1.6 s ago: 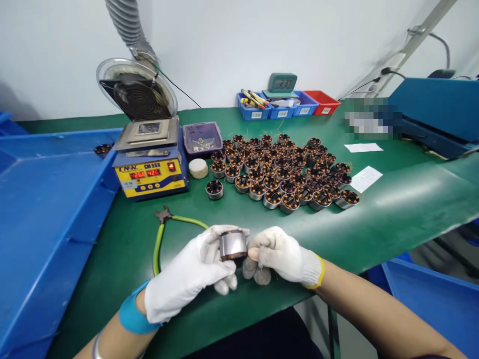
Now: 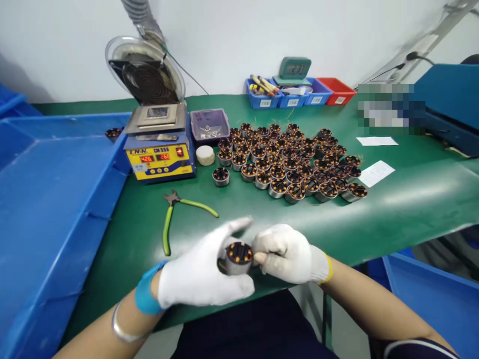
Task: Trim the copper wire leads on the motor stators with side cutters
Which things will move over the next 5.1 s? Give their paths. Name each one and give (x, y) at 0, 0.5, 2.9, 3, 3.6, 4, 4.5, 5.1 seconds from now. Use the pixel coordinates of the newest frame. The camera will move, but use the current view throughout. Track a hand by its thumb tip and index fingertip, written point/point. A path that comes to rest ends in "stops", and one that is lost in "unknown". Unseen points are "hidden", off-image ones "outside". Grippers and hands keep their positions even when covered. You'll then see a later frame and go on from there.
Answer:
copper-wound motor stator: (238, 257) (233, 239) (233, 244) stops
flat metal scraper: (159, 138) (159, 138) (159, 138) (159, 138) (169, 105) (188, 94) (174, 90) (163, 100)
left hand: (250, 277)/(250, 247) (245, 243)/(240, 220) (182, 210)/(178, 206) (182, 210)/(178, 206) (181, 199)/(181, 206) stops
right hand: (254, 258)/(265, 269) (252, 250)/(248, 222) (183, 166)/(178, 153) (183, 166)/(178, 153) (182, 110)/(184, 112) (192, 102)/(191, 99) (179, 96)/(177, 96) (165, 87)/(165, 87)

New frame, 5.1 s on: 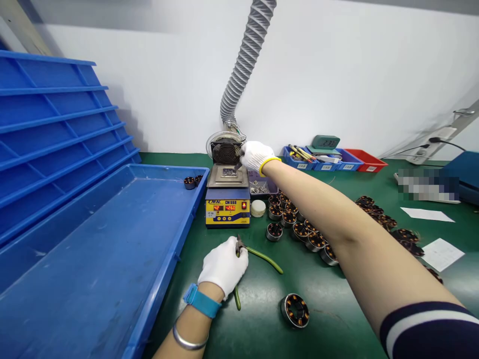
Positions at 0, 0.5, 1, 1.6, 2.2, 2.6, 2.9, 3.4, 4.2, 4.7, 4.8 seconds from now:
flat metal scraper: (239, 165) (238, 167) (251, 162) (239, 166) (238, 168) (238, 168) (237, 169) (237, 170) (246, 167) (239, 172) (237, 172)
right hand: (244, 158)/(241, 156) (243, 159)/(241, 157) (249, 165)/(247, 165) (245, 168)/(241, 164) (247, 172)/(243, 168) (247, 169)/(243, 166) (246, 171)/(241, 167) (247, 170)/(242, 166) (253, 167)/(249, 166) (242, 172)/(244, 177) (241, 173)/(242, 177)

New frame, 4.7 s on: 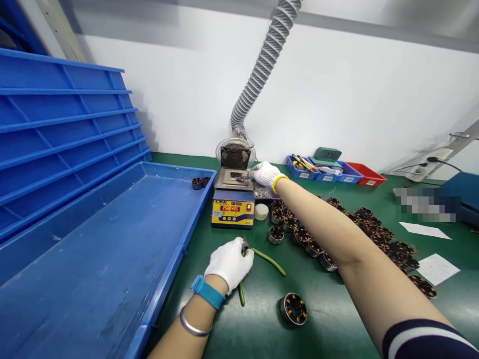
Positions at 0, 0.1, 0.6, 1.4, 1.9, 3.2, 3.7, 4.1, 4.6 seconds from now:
green-handled side cutters: (246, 247) (246, 247) (246, 247) (246, 247) (246, 247) (246, 247) (246, 247) (246, 247) (263, 263)
flat metal scraper: (246, 176) (244, 176) (244, 177) (242, 176) (243, 178) (271, 175) (267, 180) (236, 193) (235, 192)
left hand: (249, 249)/(244, 253) (249, 249)/(244, 253) (249, 249)/(244, 252) (249, 249)/(244, 252) (250, 249)/(244, 253) (250, 249)/(244, 252) (251, 251)/(240, 254) (237, 264)/(234, 263) (256, 252)/(245, 257)
right hand: (249, 176)/(250, 181) (248, 177)/(248, 181) (250, 181)/(246, 180) (247, 179)/(245, 178) (250, 181)/(247, 180) (275, 176)/(275, 175) (274, 182)/(271, 177) (252, 204)/(246, 191) (262, 262)/(263, 240)

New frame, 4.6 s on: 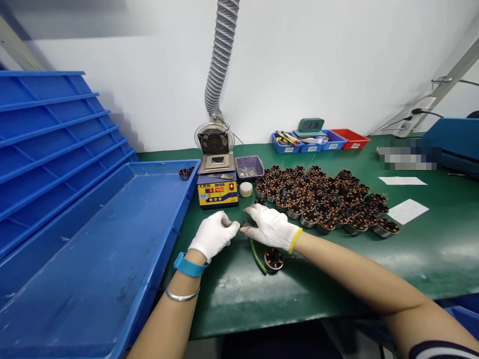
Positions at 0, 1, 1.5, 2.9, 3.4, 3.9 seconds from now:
copper-wound motor stator: (273, 259) (273, 259) hidden (251, 239) (252, 238) (248, 245)
green-handled side cutters: (245, 231) (243, 212) (310, 211) (279, 253) (275, 253) (277, 245)
left hand: (237, 223)/(228, 228) (252, 216)/(242, 218) (334, 223)/(313, 219) (260, 235)/(259, 241) (261, 236)/(261, 240) (256, 255)/(245, 244)
right hand: (243, 229)/(245, 213) (283, 228)/(282, 202) unknown

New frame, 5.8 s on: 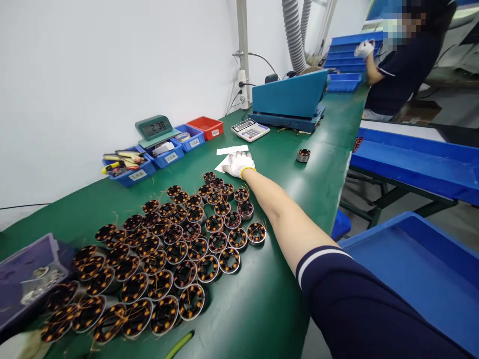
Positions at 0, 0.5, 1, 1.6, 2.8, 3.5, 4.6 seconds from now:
copper-wound motor stator: (257, 234) (257, 234) (260, 234) outside outside outside outside
wide white paper slip: (224, 166) (197, 175) stops
narrow white paper slip: (232, 150) (210, 157) stops
right hand: (223, 162)/(231, 156) (245, 172)/(244, 168) (251, 245)/(252, 222) outside outside outside outside

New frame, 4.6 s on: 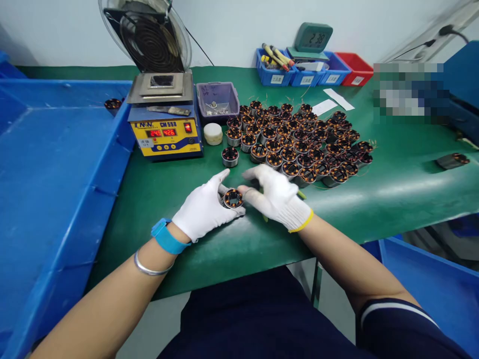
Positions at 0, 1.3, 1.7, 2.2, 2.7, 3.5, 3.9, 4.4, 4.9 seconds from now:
copper-wound motor stator: (234, 199) (234, 202) (232, 202) (226, 203) (225, 202) (228, 205) (228, 211) stops
left hand: (244, 209)/(229, 170) (242, 214)/(235, 193) (240, 212)/(233, 197) (235, 215)/(229, 198) (241, 209)/(238, 187) (236, 207)/(238, 199) (234, 211)/(238, 206) (232, 208)/(237, 207) (234, 206)/(235, 207)
right hand: (243, 186)/(244, 178) (260, 187)/(258, 188) (247, 205)/(239, 191) (241, 220)/(241, 175) (241, 205)/(239, 202) (237, 200)/(239, 206) (245, 205)/(250, 215) (252, 190)/(256, 202) (223, 213)/(242, 217)

